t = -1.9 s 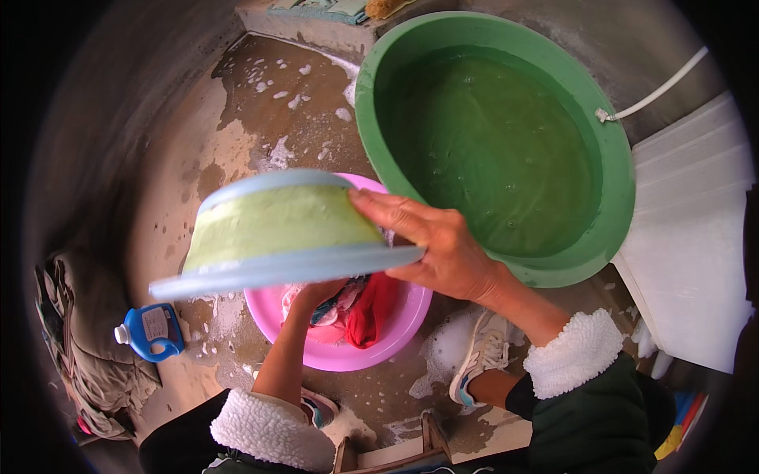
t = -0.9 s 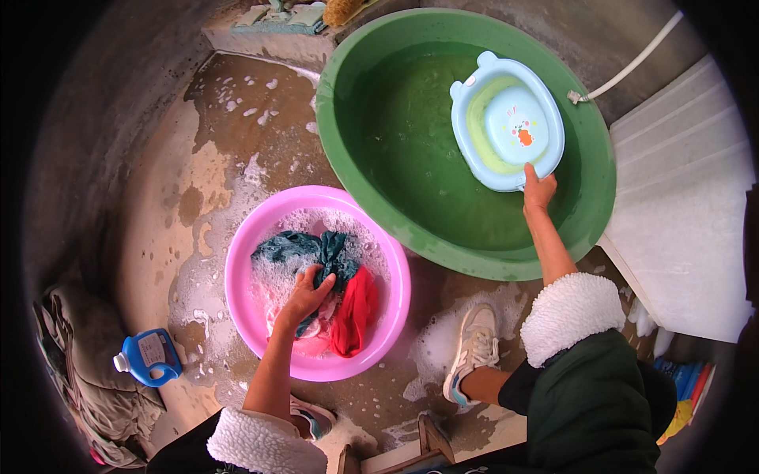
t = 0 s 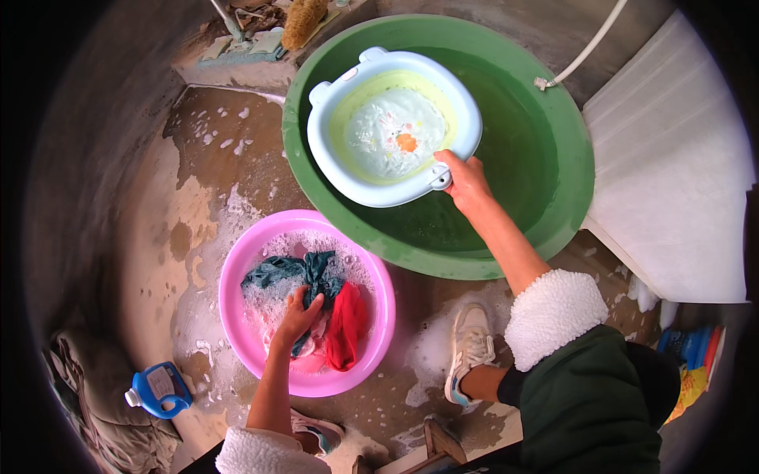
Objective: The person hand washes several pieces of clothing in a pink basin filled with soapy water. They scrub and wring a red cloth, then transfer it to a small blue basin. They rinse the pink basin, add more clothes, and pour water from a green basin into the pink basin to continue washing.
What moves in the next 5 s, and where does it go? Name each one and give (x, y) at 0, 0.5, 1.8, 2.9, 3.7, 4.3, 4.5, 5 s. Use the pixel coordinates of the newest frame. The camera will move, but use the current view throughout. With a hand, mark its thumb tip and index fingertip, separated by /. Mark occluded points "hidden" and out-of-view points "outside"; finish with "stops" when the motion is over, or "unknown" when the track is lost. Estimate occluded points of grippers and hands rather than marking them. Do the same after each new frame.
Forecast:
small light blue and green basin: (395, 128) (303, 172) (446, 132) (312, 198) (209, 195) (217, 238) (219, 243) (225, 250)
round pink basin: (307, 303) (307, 303) (307, 303) (307, 303) (321, 306) (342, 322) (331, 328) (331, 328)
dark teal cloth: (296, 276) (289, 283) (294, 279) (268, 319) (288, 352) stops
left hand: (322, 298)/(306, 286) (326, 295)/(312, 284) (325, 299)/(308, 289) (353, 323)/(324, 300) (381, 362)/(375, 359) (399, 390)/(394, 387) (354, 374)/(346, 377) (397, 451)/(358, 434)
right hand: (436, 153)/(436, 154) (381, 181)/(377, 172) (476, 165)/(486, 159) (392, 189)/(389, 174) (266, 202)/(277, 184) (238, 239)/(247, 235) (237, 248)/(241, 243) (281, 165)/(294, 145)

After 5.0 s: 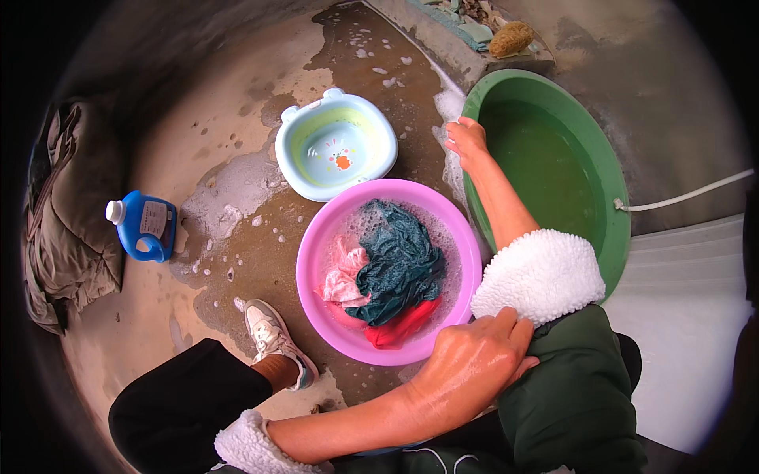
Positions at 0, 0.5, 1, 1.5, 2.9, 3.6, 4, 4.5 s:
dark teal cloth: (397, 263) (397, 263) (395, 246) (394, 245) (393, 246) (402, 268) (415, 240) (404, 256)
light pink cloth: (344, 273) (344, 273) (339, 270) (346, 289) (374, 294) stops
left hand: (534, 360)/(515, 339) outside/(582, 463) (390, 308)/(392, 259) (369, 286)/(367, 260) (381, 244)/(377, 225) (367, 259)/(362, 248) (373, 219)/(377, 217) (368, 231)/(381, 235)
right hand: (445, 126)/(457, 119) (603, 147)/(606, 144) (394, 272)/(399, 234) (389, 262)/(402, 258) (395, 245)/(407, 217) (400, 259)/(410, 234) (427, 229)/(428, 215) (380, 226)/(384, 235)

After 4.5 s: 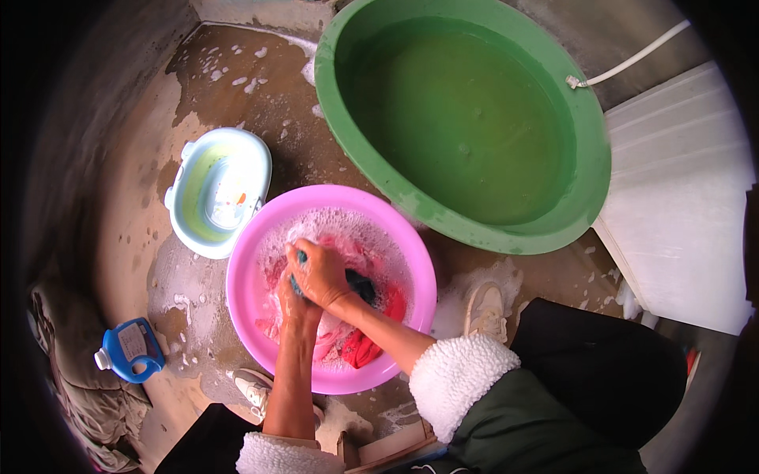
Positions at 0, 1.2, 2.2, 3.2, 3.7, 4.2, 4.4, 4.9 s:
dark teal cloth: (326, 275) (318, 256) (300, 269) (312, 296) (313, 245) (315, 267) (294, 276) (223, 271)
left hand: (286, 262)/(301, 259) (308, 288)/(309, 276) (262, 244)/(263, 237) (286, 252)/(301, 272) (305, 274)/(292, 243) (300, 272)/(302, 263) (287, 265)/(289, 260) (172, 216)/(186, 200)
right hand: (283, 259)/(295, 265) (330, 269)/(332, 251) (325, 215)/(312, 219) (303, 252)/(294, 258) (330, 278)/(315, 246) (335, 262)/(339, 254) (306, 241)/(316, 241) (306, 270)/(297, 232)

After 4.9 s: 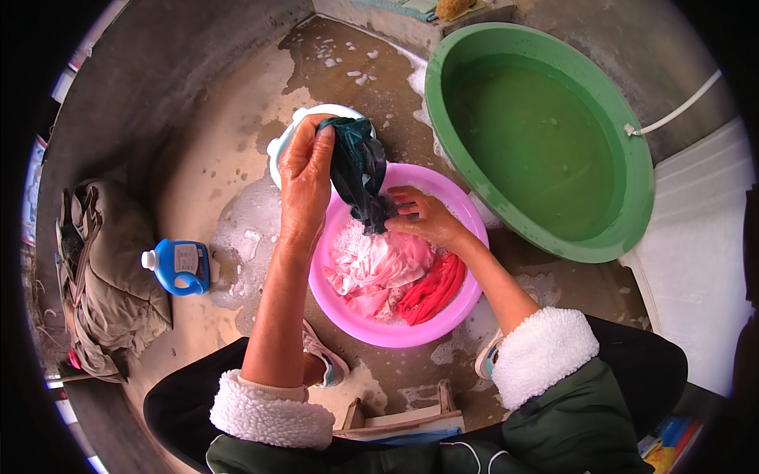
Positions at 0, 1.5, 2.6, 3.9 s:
dark teal cloth: (358, 172) (400, 228) (398, 223) (387, 235)
left hand: (329, 128)/(341, 124) (386, 246)/(383, 231) (378, 233)/(374, 209) (361, 218)/(379, 211)
right hand: (391, 222)/(391, 193) (407, 247)/(403, 233) (420, 230)/(410, 199) (401, 215)/(415, 200)

